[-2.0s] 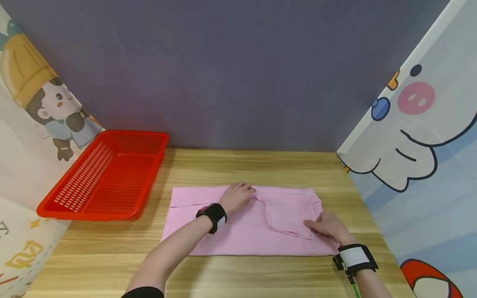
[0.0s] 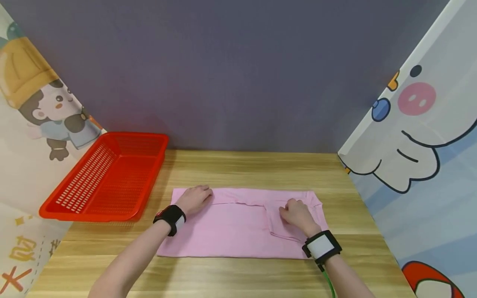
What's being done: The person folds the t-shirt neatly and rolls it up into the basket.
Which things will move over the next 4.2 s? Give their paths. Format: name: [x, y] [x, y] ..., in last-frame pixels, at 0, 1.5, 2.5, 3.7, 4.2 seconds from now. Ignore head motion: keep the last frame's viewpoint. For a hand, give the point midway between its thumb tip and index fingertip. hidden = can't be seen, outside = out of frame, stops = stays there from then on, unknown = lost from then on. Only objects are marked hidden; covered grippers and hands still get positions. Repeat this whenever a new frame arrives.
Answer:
left hand: [213, 198] [208, 205] [218, 214] [231, 230] [239, 236]
right hand: [287, 214] [274, 211] [267, 198] [257, 184] [249, 180]

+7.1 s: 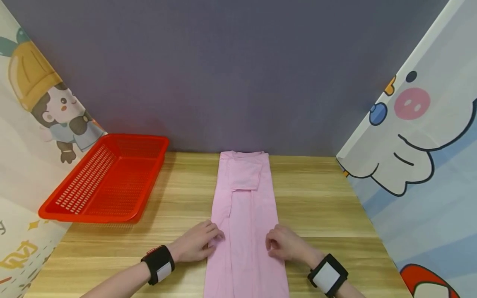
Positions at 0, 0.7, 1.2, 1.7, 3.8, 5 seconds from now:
left hand: [220, 246] outside [221, 292] [229, 282] [235, 278] [236, 284]
right hand: [271, 255] [276, 294] outside [270, 297] unknown

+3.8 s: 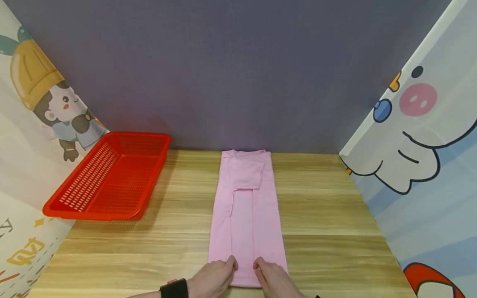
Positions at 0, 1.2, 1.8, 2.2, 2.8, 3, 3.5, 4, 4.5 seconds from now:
left hand: [236, 275] [238, 281] [239, 282] [238, 280] [238, 282] [239, 286] [241, 285] [241, 278] [238, 281]

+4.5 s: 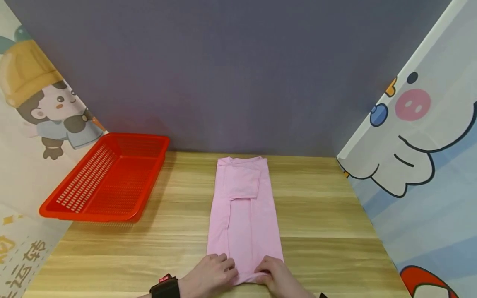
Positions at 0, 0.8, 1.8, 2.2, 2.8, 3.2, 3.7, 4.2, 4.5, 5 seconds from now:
left hand: [235, 283] [236, 276] [234, 277] [232, 276] [233, 265] [233, 262] [229, 266] [228, 262] [230, 257] [230, 255]
right hand: [256, 281] [258, 280] [258, 274] [258, 271] [260, 269] [259, 266] [259, 263] [263, 259] stops

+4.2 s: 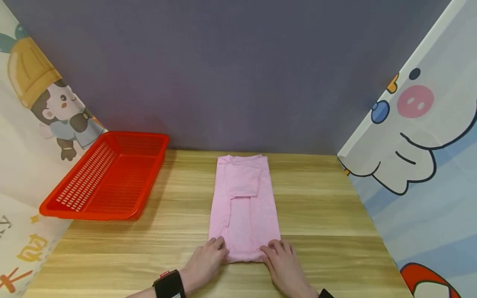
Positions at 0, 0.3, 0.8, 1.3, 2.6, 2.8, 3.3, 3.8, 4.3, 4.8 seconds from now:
left hand: [228, 260] [231, 255] [230, 253] [230, 256] [229, 247] [229, 247] [228, 248] [228, 240] [228, 239] [228, 245]
right hand: [263, 257] [263, 259] [264, 256] [263, 250] [263, 250] [262, 249] [262, 245] [264, 245] [264, 244] [263, 241]

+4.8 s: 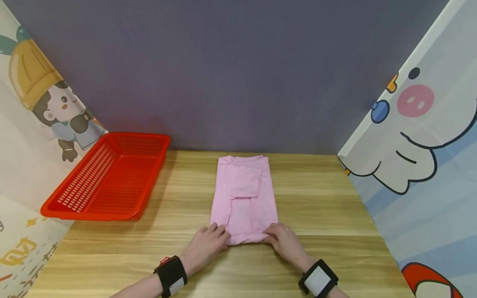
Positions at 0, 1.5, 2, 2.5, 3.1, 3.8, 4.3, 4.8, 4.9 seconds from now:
left hand: [229, 245] [228, 244] [228, 243] [227, 236] [226, 236] [222, 236] [225, 231] [225, 227] [225, 226]
right hand: [264, 241] [260, 239] [260, 237] [263, 238] [263, 235] [263, 230] stops

